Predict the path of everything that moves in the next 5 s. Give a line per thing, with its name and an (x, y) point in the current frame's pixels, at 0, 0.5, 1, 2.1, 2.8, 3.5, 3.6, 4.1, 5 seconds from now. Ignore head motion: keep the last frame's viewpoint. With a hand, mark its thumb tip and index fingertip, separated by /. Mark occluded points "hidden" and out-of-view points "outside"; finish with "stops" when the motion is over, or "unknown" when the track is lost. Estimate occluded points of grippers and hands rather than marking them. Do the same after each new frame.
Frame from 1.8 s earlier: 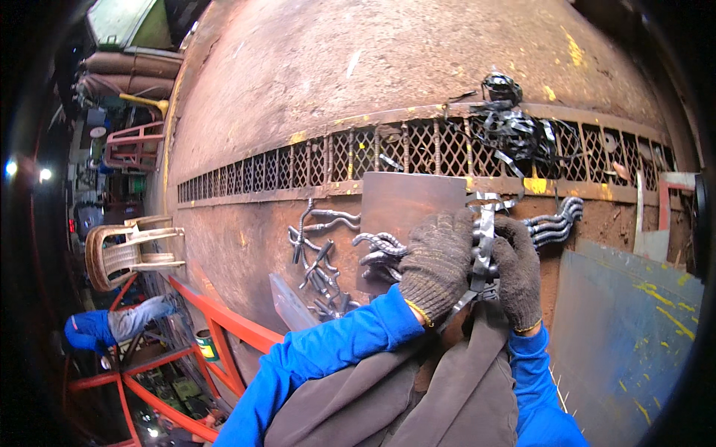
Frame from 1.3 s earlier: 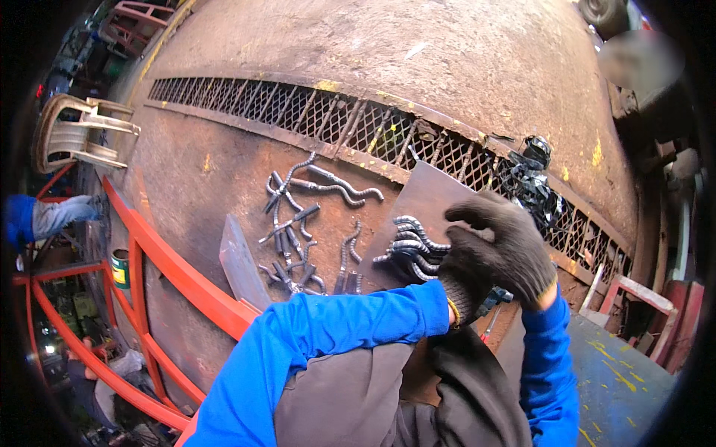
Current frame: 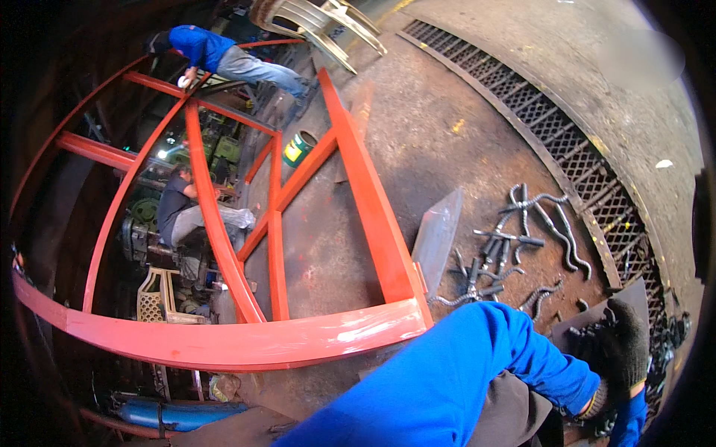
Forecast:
bundle of wavy steel rods: (593, 349) (594, 349) (580, 353) (593, 373) (591, 371) (604, 397) (600, 400) (603, 399) (600, 391)
black rubber strip: hidden hidden hidden (591, 420) (607, 412) (609, 404) (605, 397) (615, 396) (606, 400)
left hand: (595, 412)/(605, 405) (611, 401)/(618, 393) (597, 412)/(613, 399) (590, 410)/(608, 394) (589, 414)/(611, 395) (596, 403)/(618, 383) (598, 399)/(622, 379) (600, 394)/(627, 373) (606, 395)/(626, 378)
right hand: (604, 334)/(615, 307) (601, 331)/(604, 312) (601, 325)/(598, 315) (622, 358)/(626, 346) (610, 350)/(609, 341) (632, 389)/(622, 382) (622, 383)/(612, 375) (625, 400)/(628, 381) (611, 394)/(622, 381)

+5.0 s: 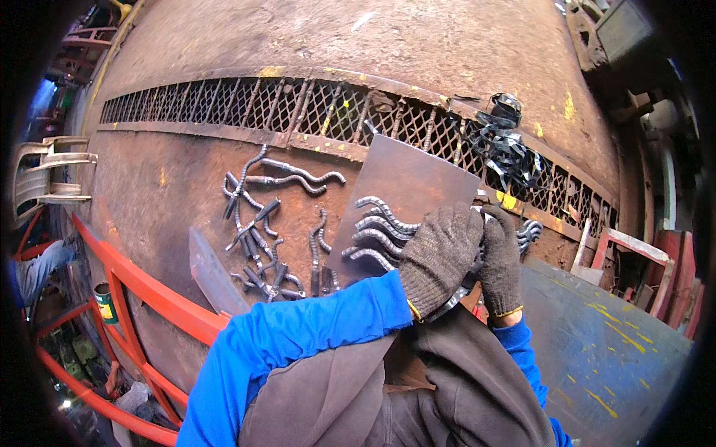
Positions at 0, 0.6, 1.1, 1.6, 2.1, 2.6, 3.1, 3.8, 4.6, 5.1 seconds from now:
black rubber strip: (479, 248) (478, 250) (472, 242) (472, 241) (478, 241) (443, 290) stops
left hand: (470, 247)/(477, 215) (458, 257)/(460, 216) (454, 256)/(460, 216) (451, 255)/(465, 218) (455, 251)/(470, 216) (447, 248)/(453, 218) (426, 271)/(440, 220) (350, 204)/(350, 189) (368, 217)/(361, 198) (363, 227)/(364, 205)
right hand: (479, 236)/(479, 217) (485, 226)/(479, 214) (480, 228)/(478, 216) (483, 229)/(479, 211) (489, 232)/(484, 219) (461, 277)/(470, 208) (464, 246)/(465, 209) (463, 249)/(464, 220) stops

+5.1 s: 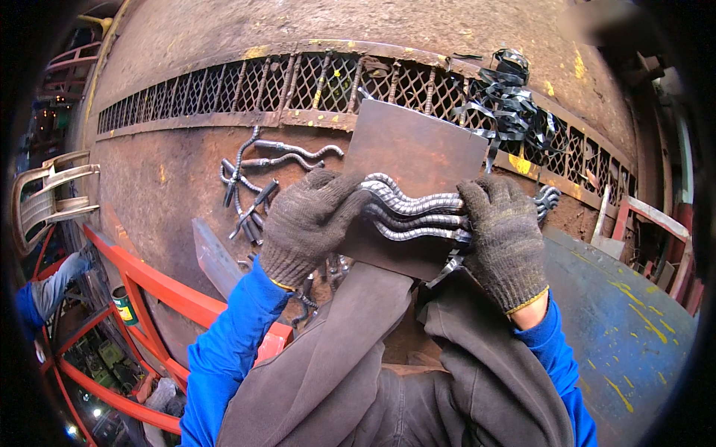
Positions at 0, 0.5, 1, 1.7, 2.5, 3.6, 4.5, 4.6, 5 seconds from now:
bundle of wavy steel rods: (459, 218) (456, 217) (459, 213) (459, 210) (459, 210) (467, 220) (459, 216) (460, 218) (479, 219)
black rubber strip: (454, 261) (454, 261) (454, 260) (454, 259) (453, 262) (465, 242) (463, 218) (464, 221) (461, 253)
left hand: (359, 202)/(358, 177) (360, 198)/(361, 171) (363, 182)/(360, 161) (367, 169)/(368, 149) (405, 246)/(413, 149) (459, 212)/(466, 160) (447, 229)/(476, 178) (448, 229)/(483, 184) (449, 228)/(496, 187)
right hand: (476, 224)/(469, 189) (476, 227)/(470, 188) (473, 234)/(469, 182) (476, 231)/(472, 177) (473, 231)/(469, 182) (475, 224)/(481, 170) (475, 217)/(476, 188) (470, 231)/(468, 206) (464, 284)/(460, 267)

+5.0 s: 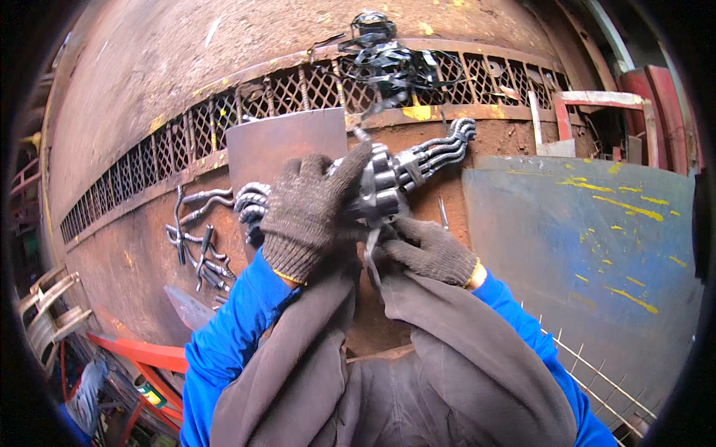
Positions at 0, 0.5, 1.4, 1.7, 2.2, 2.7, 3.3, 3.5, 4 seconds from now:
bundle of wavy steel rods: (369, 184) (370, 188) (366, 181) (369, 183) (375, 176) (369, 172) (378, 165) stops
black rubber strip: (371, 223) (380, 231) (363, 178) (366, 200) (400, 192) (398, 208) (396, 255) (395, 232) (410, 199)
left hand: (348, 205)/(368, 147) (354, 197)/(360, 148) (355, 186)/(352, 133) (356, 177)/(354, 134) (351, 183)/(360, 134) (353, 190)/(354, 132) (353, 154)/(365, 130) (352, 158)/(363, 131) (359, 171)/(366, 134)
right hand: (391, 251)/(385, 237) (402, 288)/(394, 278) (383, 120)/(361, 97) (412, 232)/(410, 245) (415, 256)/(415, 249) (430, 302)/(430, 275) (442, 342)/(449, 324) (444, 321)/(457, 301) (426, 139)/(465, 142)

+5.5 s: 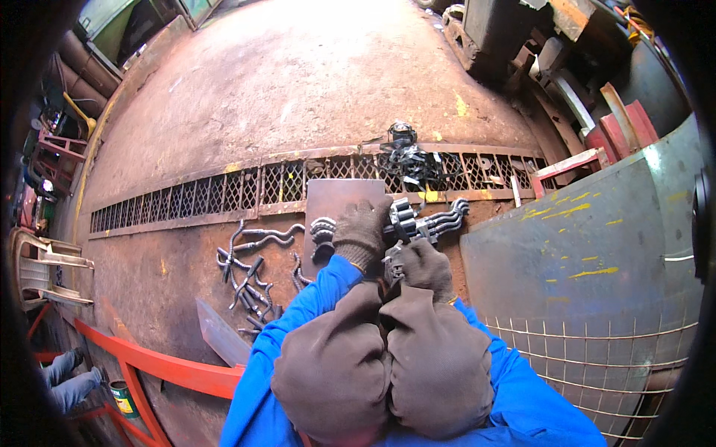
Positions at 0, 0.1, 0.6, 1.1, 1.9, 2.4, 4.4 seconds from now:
black rubber strip: (416, 232) (409, 235) (401, 238) (406, 237) (412, 233) (419, 233) (409, 233)
right hand: (402, 248)/(407, 253) (418, 237)/(409, 257) (403, 259)/(402, 261) (413, 259)/(406, 264) (426, 267)/(423, 258) (413, 255)/(412, 245) (411, 252)/(420, 255)

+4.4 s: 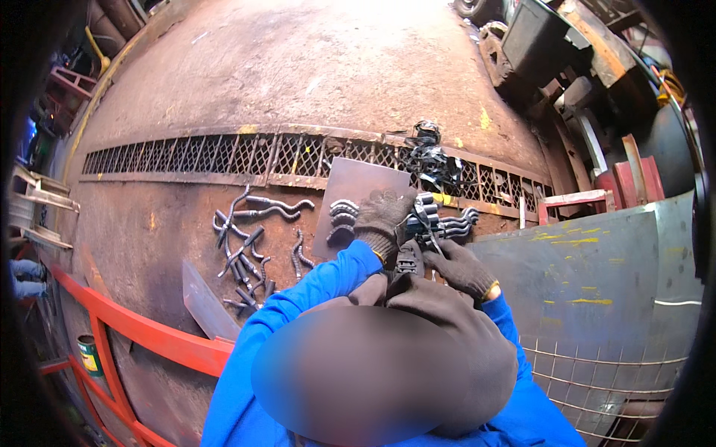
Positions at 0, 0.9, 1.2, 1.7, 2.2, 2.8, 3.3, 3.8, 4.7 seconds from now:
black rubber strip: (430, 232) (414, 240) (442, 234) (425, 231) (438, 232) (438, 234) (486, 250) (439, 242) (476, 255)
left hand: (404, 218)/(410, 193) (406, 229)/(411, 193) (399, 215)/(408, 199) (394, 212)/(400, 196) (409, 227)/(414, 191) (417, 227)/(424, 190) (414, 228)/(420, 194) (418, 221)/(415, 193) (420, 215)/(420, 197)
right hand: (429, 252)/(434, 257) (416, 242)/(411, 240) (406, 258)/(413, 246) (407, 259)/(408, 249) (417, 243)/(415, 234) (410, 242)/(410, 226) (509, 223)/(494, 204) (429, 301)/(433, 294) (448, 307)/(456, 298)

